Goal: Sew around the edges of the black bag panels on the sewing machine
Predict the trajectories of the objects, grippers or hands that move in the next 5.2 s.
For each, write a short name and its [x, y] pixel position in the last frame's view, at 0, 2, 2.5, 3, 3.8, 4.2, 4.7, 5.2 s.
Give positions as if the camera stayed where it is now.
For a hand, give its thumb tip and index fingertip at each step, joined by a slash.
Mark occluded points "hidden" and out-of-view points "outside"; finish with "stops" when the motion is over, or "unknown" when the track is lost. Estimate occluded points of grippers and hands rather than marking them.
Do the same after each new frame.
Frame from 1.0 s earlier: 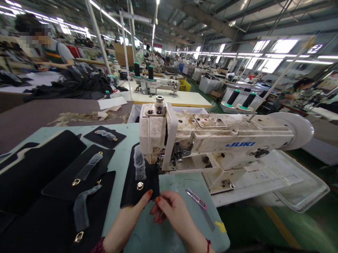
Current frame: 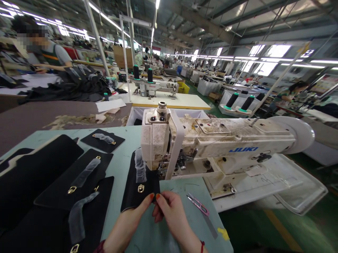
black bag panel with wrapped handle: [141, 181] hidden hidden [137, 172] [131, 185] [131, 186] [129, 191] [123, 198]
white sewing machine handwheel: [299, 135] [299, 135] [295, 132] [293, 132] [291, 133] [299, 133] stops
right hand: [157, 191]/[155, 203] [206, 190]/[198, 191] [289, 119]/[290, 124] [295, 122]/[295, 127] [284, 113]/[287, 122] unknown

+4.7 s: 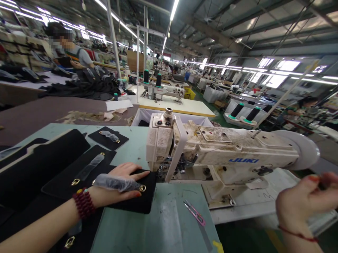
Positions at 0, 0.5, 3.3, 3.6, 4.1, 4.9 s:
black bag panel with wrapped handle: [128, 190] [122, 196] [131, 172] [130, 172] [128, 172] [119, 183]
left hand: [140, 191]/[148, 173] [143, 195]/[147, 175] [149, 172]/[150, 165] unknown
right hand: [296, 178]/[290, 176] [155, 182]/[152, 191] [293, 163]/[286, 159] [284, 134]/[291, 136] [317, 139]/[304, 146] [292, 135]/[295, 139]

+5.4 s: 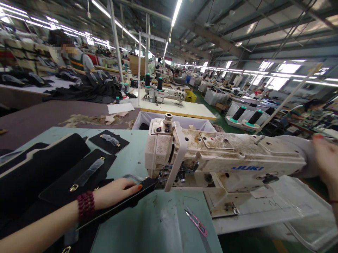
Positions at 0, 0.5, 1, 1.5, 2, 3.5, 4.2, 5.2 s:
black bag panel with wrapped handle: [117, 200] [123, 204] [129, 220] [132, 228] [141, 225] [142, 223] stops
left hand: [142, 183]/[138, 191] [154, 177]/[159, 173] [154, 182]/[157, 184] [154, 180]/[157, 181] [155, 181]/[158, 181] [154, 180]/[154, 185] [156, 180]/[157, 182] [149, 187]/[155, 185]
right hand: [315, 144]/[308, 154] [275, 198]/[274, 190] [152, 185]/[151, 201] [152, 186]/[153, 199] [154, 187]/[155, 198] [316, 186]/[321, 179] [153, 200]/[155, 215] [296, 131]/[308, 136]

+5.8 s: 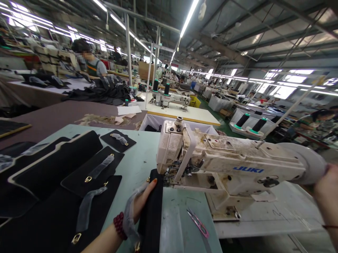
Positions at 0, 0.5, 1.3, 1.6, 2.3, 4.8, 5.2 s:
black bag panel with wrapped handle: [151, 211] [151, 208] [142, 208] [140, 208] [113, 235] hidden hidden
black bag panel with wrapped handle: hidden hidden hidden hidden hidden [122, 211] [144, 178]
white sewing machine handwheel: [309, 164] [312, 166] [310, 165] [309, 164] [299, 160] [309, 165] [309, 165]
left hand: [155, 179]/[160, 179] [155, 178]/[159, 178] [150, 179]/[154, 175] [145, 180]/[147, 178] [122, 206]/[113, 188] unknown
right hand: [322, 166]/[310, 167] [310, 183]/[309, 187] [278, 143]/[286, 144] [294, 151]/[295, 150] [301, 149]/[303, 149] [133, 222]/[131, 211] [156, 192]/[152, 207]

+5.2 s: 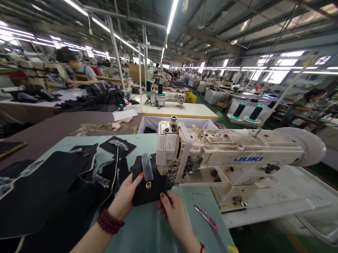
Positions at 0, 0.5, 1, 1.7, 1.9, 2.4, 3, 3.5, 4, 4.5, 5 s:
black bag panel with wrapped handle: [148, 180] [151, 175] [152, 177] [151, 173] [151, 171] [149, 170] [149, 170] [142, 177] [142, 179] [139, 182] [142, 186]
left hand: [145, 173]/[145, 168] [151, 167]/[150, 164] [151, 176]/[152, 178] [154, 176]/[152, 180] [154, 175]/[152, 179] [153, 175]/[152, 178] [153, 175]/[153, 177] [150, 185]/[149, 189] [152, 185]/[150, 188] [153, 193]/[153, 197] [154, 195]/[154, 196]
right hand: [161, 193]/[159, 208] [163, 183]/[158, 195] [163, 184]/[159, 196] [163, 180]/[157, 189] [164, 180]/[157, 188] [194, 198]/[189, 199] [290, 131]/[296, 139] unknown

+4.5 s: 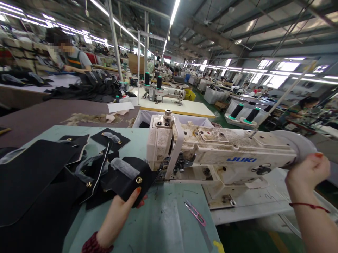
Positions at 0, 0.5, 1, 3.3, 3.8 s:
black bag panel with wrapped handle: [129, 177] [132, 181] [131, 184] hidden hidden
left hand: [143, 188]/[143, 192] [143, 191]/[144, 192] [129, 203]/[131, 206] unknown
right hand: [316, 157]/[310, 162] [297, 161]/[283, 165] [310, 146]/[304, 144] unknown

